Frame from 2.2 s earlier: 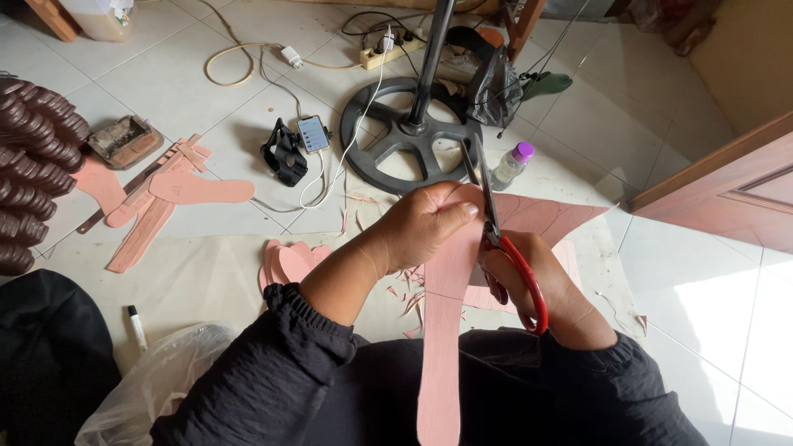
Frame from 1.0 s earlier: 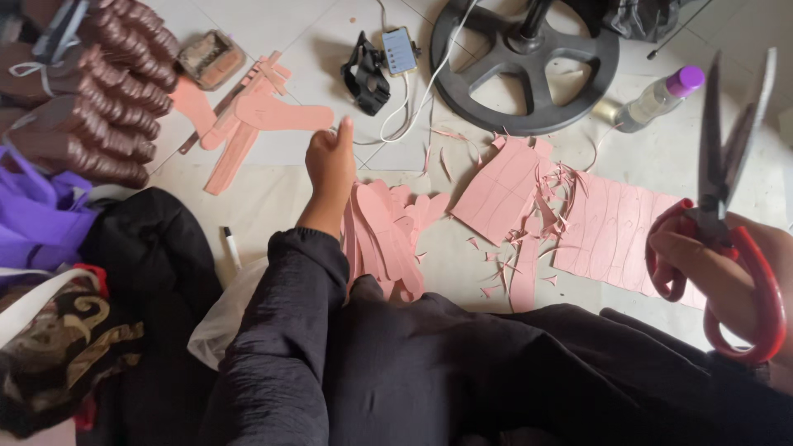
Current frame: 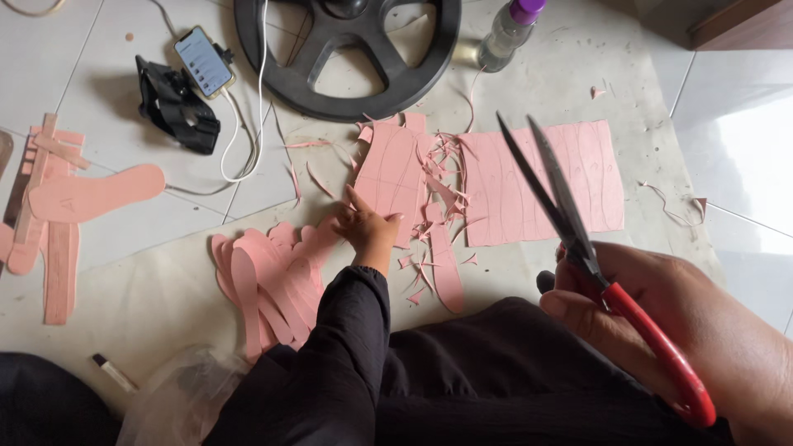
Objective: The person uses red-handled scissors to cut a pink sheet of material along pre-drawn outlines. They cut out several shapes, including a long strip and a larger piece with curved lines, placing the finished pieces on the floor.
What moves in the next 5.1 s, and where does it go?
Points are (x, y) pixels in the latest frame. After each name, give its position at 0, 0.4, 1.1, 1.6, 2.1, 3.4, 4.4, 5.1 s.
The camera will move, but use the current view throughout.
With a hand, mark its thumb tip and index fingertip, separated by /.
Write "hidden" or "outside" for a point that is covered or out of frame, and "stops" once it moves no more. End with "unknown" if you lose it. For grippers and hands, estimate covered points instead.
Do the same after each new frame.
red-handled scissors: (595, 279) (549, 238) (660, 124) (531, 204) (534, 200) (563, 201) (575, 212) (561, 266)
pink sheet with curved outlines: (392, 171) (403, 134) (375, 15) outside outside outside outside (407, 13)
left hand: (403, 212)/(342, 181) (383, 141)/(378, 132) (471, 173)/(481, 135) (427, 150)/(447, 121) (438, 172)/(467, 146) (458, 175)/(487, 156) (461, 189)/(478, 169) (449, 201)/(440, 149)
right hand: (550, 308)/(575, 307) (525, 278)/(552, 288) (563, 148)/(553, 160) (486, 246)/(480, 237) (496, 250)/(492, 233) (540, 238)/(544, 241) (566, 248)/(575, 258) (553, 312)/(558, 317)

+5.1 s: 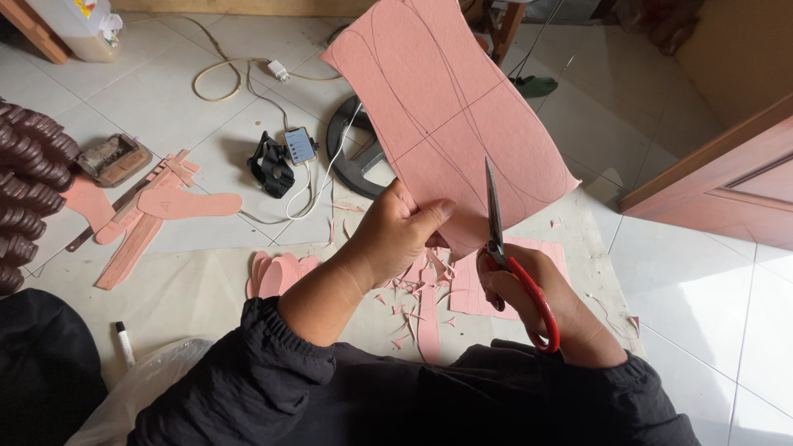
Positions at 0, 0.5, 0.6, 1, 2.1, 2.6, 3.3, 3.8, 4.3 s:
red-handled scissors: (499, 254) (510, 252) (511, 251) (511, 254) (477, 261) (473, 264) (482, 258) (486, 258) (492, 255)
pink sheet with curved outlines: (446, 124) (455, 122) (454, 121) (456, 123) (460, 135) (467, 151) (465, 139) (468, 138) (471, 135)
left hand: (448, 202)/(447, 186) (458, 201)/(452, 191) (460, 199)/(452, 189) (456, 203)/(454, 188) (435, 196)/(428, 173) (434, 209)/(441, 182) (442, 204)/(445, 176) (442, 206)/(441, 184) (445, 206)/(447, 186)
right hand: (493, 279)/(496, 289) (504, 276)/(507, 285) (501, 275)/(506, 285) (499, 274)/(509, 288) (470, 281)/(473, 305) (466, 284)/(462, 299) (475, 280)/(472, 293) (481, 283)/(487, 300) (483, 278)/(482, 290)

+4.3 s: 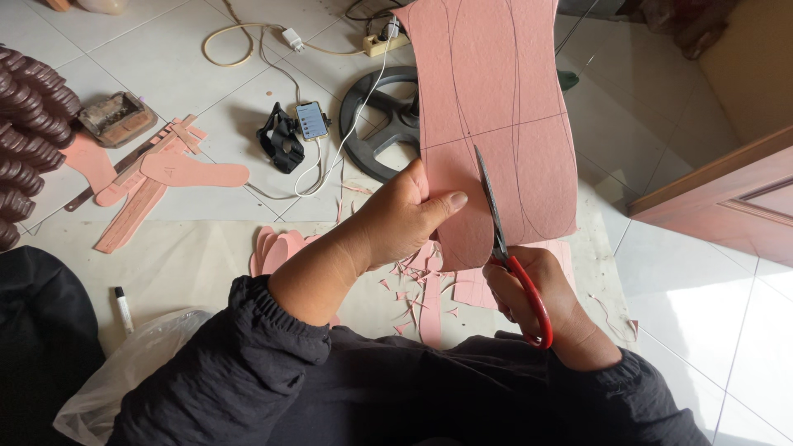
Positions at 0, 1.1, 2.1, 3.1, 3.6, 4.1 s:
pink sheet with curved outlines: (494, 124) (487, 160) (493, 153) (498, 151) (497, 171) (501, 175)
left hand: (461, 196)/(464, 175) (445, 182)/(429, 182) (454, 195)/(461, 177) (461, 194)/(456, 193) (458, 189)/(457, 194) (463, 196)/(472, 192)
right hand: (490, 272)/(488, 284) (488, 280)/(474, 301) (482, 269)/(476, 282) (489, 268)/(484, 276) (485, 271)/(476, 270) (476, 291)/(476, 271)

